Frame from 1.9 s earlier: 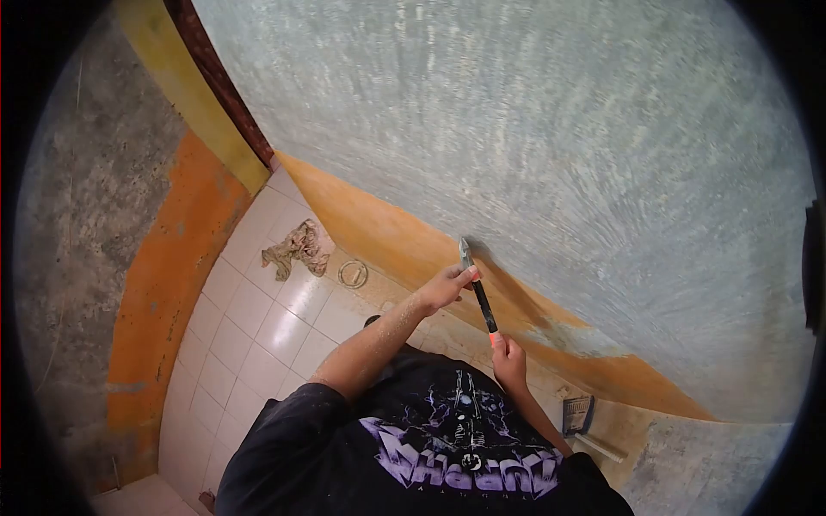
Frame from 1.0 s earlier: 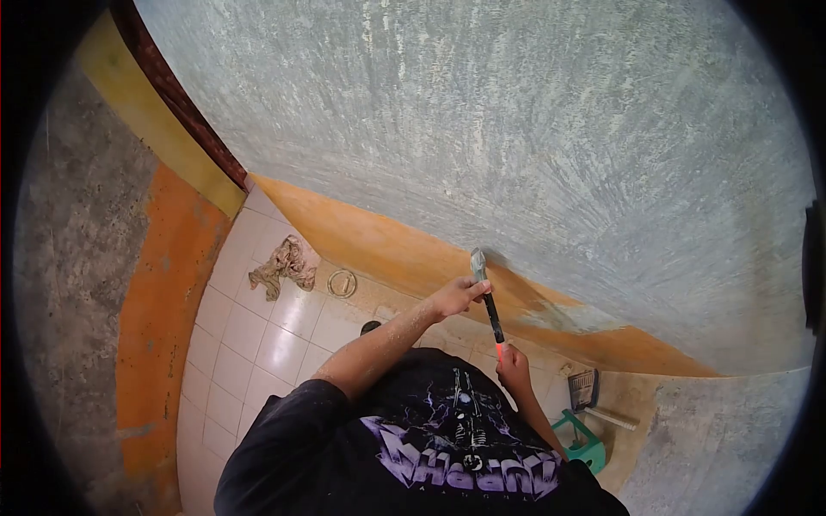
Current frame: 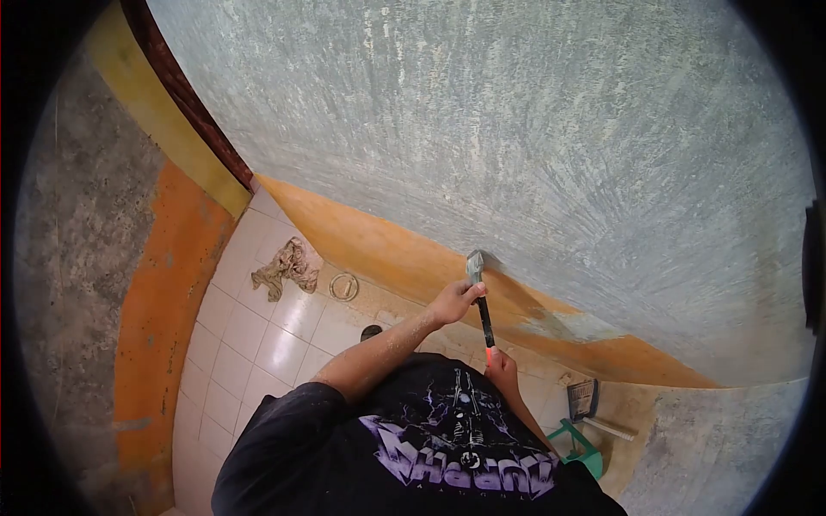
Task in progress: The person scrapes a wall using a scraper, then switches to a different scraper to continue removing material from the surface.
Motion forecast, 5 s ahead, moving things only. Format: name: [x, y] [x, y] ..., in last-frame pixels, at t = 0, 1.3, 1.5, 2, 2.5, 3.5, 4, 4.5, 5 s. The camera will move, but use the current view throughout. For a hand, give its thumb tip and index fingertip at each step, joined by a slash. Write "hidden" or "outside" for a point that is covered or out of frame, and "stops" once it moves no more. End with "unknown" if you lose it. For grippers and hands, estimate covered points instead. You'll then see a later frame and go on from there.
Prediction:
long scraper with black and orange handle: [483, 306] [486, 307] [486, 306] [476, 302] [451, 287] [397, 265] [400, 271] [425, 287] [433, 288]
left hand: [481, 285]/[484, 295] [486, 285]/[490, 293] [485, 283]/[490, 290] [473, 278]/[480, 284] [443, 263]/[453, 269] [388, 238]/[398, 249] [397, 247]/[403, 258] [425, 265]/[428, 276] [428, 264]/[433, 274]
right hand: [493, 349]/[491, 366] [498, 350]/[496, 368] [500, 348]/[498, 365] [491, 342]/[492, 360] [471, 329]/[472, 347] [411, 310]/[412, 331] [406, 317]/[403, 336] [425, 331]/[418, 351] [442, 330]/[439, 350]

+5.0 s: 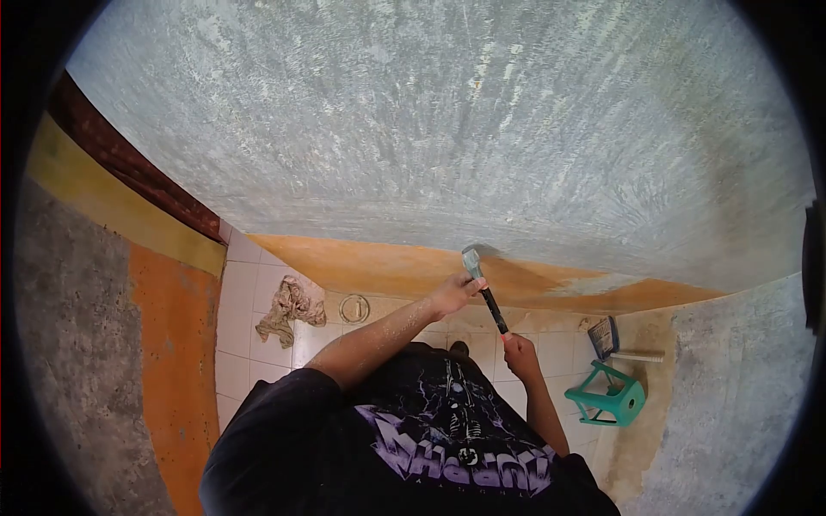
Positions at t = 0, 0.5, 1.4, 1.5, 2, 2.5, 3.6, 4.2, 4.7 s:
long scraper with black and orange handle: [489, 298] [486, 296] [452, 294] [447, 293] [448, 288] [438, 287] [374, 279] [407, 290] [399, 289]
left hand: [484, 280]/[486, 286] [479, 278]/[481, 285] [442, 275]/[450, 277] [435, 274]/[443, 273] [438, 271]/[445, 271] [429, 270]/[437, 271] [360, 262]/[369, 266] [399, 273]/[399, 281] [389, 272]/[394, 279]
right hand: [506, 333]/[509, 351] [506, 331]/[509, 349] [482, 332]/[480, 340] [479, 330]/[474, 338] [476, 326]/[473, 336] [468, 326]/[472, 338] [405, 318]/[410, 326] [427, 330]/[430, 348] [418, 328]/[424, 346]

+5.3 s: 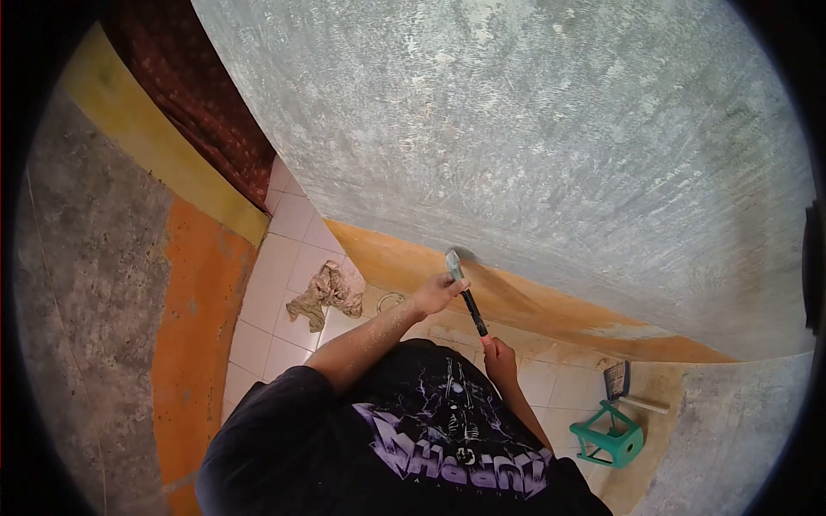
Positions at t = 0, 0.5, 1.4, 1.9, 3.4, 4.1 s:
long scraper with black and orange handle: [469, 299] [482, 305] [473, 302] [454, 295] [452, 299] [362, 261]
left hand: [466, 282]/[466, 289] [480, 287]/[480, 292] [474, 283]/[475, 289] [451, 277]/[454, 284] [447, 278]/[449, 286] [344, 236]/[357, 242]
right hand: [485, 338]/[488, 355] [497, 345]/[497, 362] [490, 342]/[493, 359] [472, 337]/[476, 356] [465, 340]/[466, 357] [386, 298]/[400, 311]

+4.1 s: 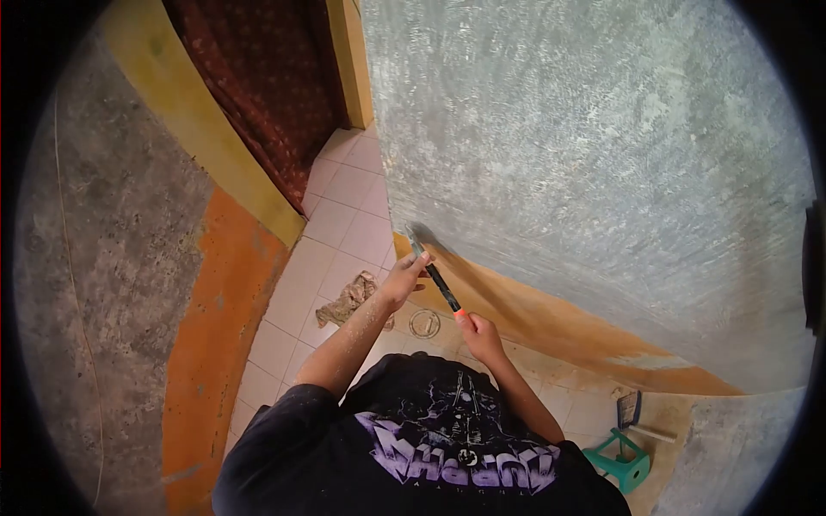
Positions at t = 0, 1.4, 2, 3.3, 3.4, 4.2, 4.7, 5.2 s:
long scraper with black and orange handle: [439, 280] [566, 447] [632, 428] [683, 392] stops
left hand: [426, 255]/[433, 261] [576, 434]/[570, 436] [649, 413]/[641, 418] [703, 377]/[694, 384] stops
right hand: [459, 318]/[468, 331] [557, 475]/[552, 480] [616, 452]/[609, 457] [669, 405]/[660, 408] stops

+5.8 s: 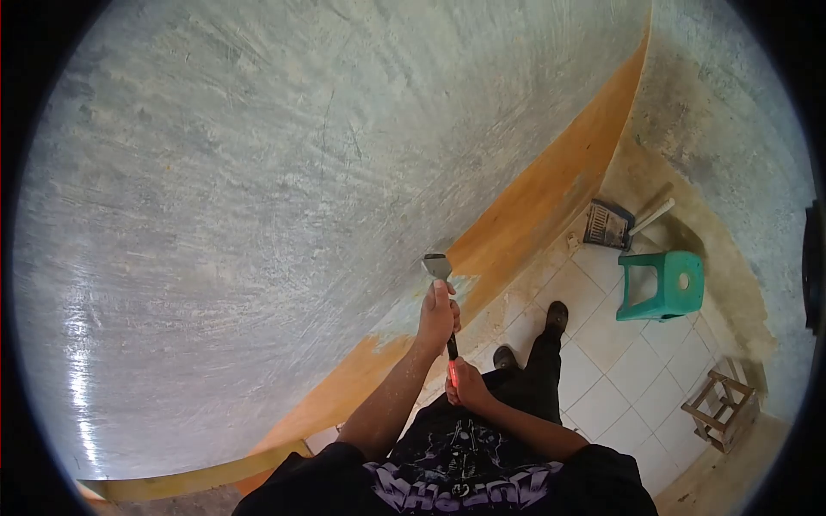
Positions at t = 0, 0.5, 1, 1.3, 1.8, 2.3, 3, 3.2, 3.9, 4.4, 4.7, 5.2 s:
long scraper with black and orange handle: [448, 325] [462, 304] [455, 319] [460, 315] [461, 312] [470, 307] [492, 290] [489, 293] [503, 280] [521, 260] [523, 256] [498, 279]
left hand: [439, 278]/[453, 292] [460, 258]/[471, 274] [442, 275]/[457, 290] [451, 269]/[463, 283] [450, 268]/[464, 283] [459, 259]/[472, 275] [482, 238]/[493, 255] [479, 241]/[491, 258] [491, 227]/[502, 243] [512, 206]/[521, 224] [516, 203]/[525, 221] unknown
right hand: [459, 356]/[452, 376] [468, 344]/[455, 365] [464, 352]/[455, 374] [468, 348]/[458, 371] [468, 346]/[458, 369] [477, 339]/[468, 363] [499, 321]/[490, 347] [496, 325]/[487, 350] [511, 312]/[501, 338] [530, 293]/[519, 319] [532, 290]/[521, 317] [511, 311]/[500, 336]

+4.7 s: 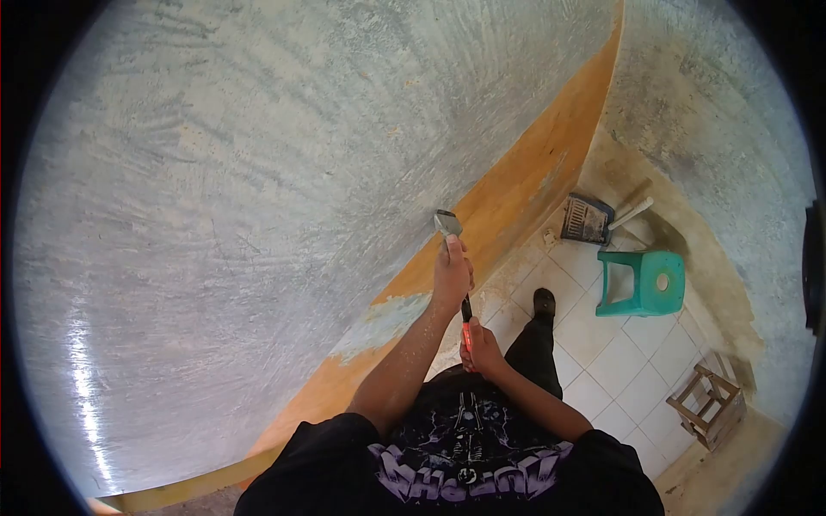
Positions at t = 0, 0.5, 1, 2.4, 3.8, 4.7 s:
long scraper with black and orange handle: [462, 286] [441, 306] [451, 295] [437, 306] [457, 289] [507, 222]
right hand: [474, 318]/[465, 342] [454, 337]/[445, 360] [462, 324]/[450, 347] [446, 336]/[436, 359] [469, 326]/[455, 336] [514, 263]/[498, 283]

